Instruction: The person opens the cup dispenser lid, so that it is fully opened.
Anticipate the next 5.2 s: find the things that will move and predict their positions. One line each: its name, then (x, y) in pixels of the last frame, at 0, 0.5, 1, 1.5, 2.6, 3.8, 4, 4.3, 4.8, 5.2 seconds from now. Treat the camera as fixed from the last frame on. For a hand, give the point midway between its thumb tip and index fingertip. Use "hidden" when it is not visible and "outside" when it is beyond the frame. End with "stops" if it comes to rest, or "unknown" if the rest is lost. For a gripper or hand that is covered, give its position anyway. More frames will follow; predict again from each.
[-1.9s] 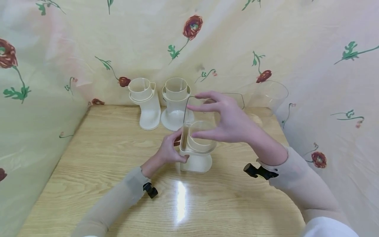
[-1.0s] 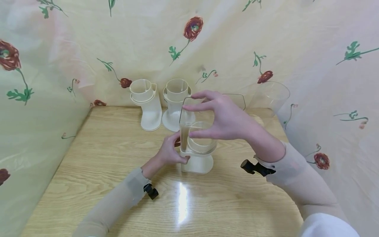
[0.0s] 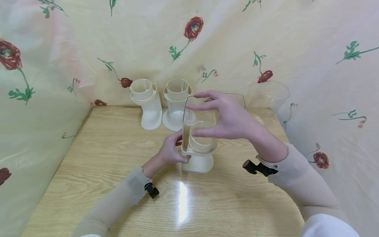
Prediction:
clear plastic dispenser cover: (201, 120) (203, 119) (204, 119) (203, 111) (216, 83) (210, 91) (209, 95) (208, 100) (207, 104) (208, 107)
right hand: (197, 121) (199, 120) (201, 119) (199, 112) (223, 67) (219, 68) (218, 71) (216, 77) (214, 82) (213, 86)

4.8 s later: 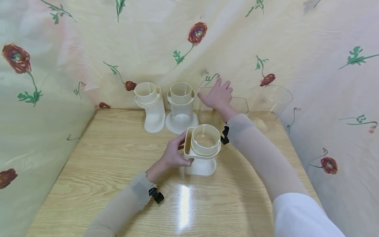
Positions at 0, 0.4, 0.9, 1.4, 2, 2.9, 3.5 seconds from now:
white plastic dispenser base: (202, 151) (202, 152) (202, 151) (202, 151) (200, 153) (182, 154) hidden
left hand: (199, 145) (199, 144) (198, 144) (199, 144) (195, 145) (179, 140) unknown
right hand: (217, 85) (216, 89) (215, 94) (212, 97) (215, 99) (214, 107) unknown

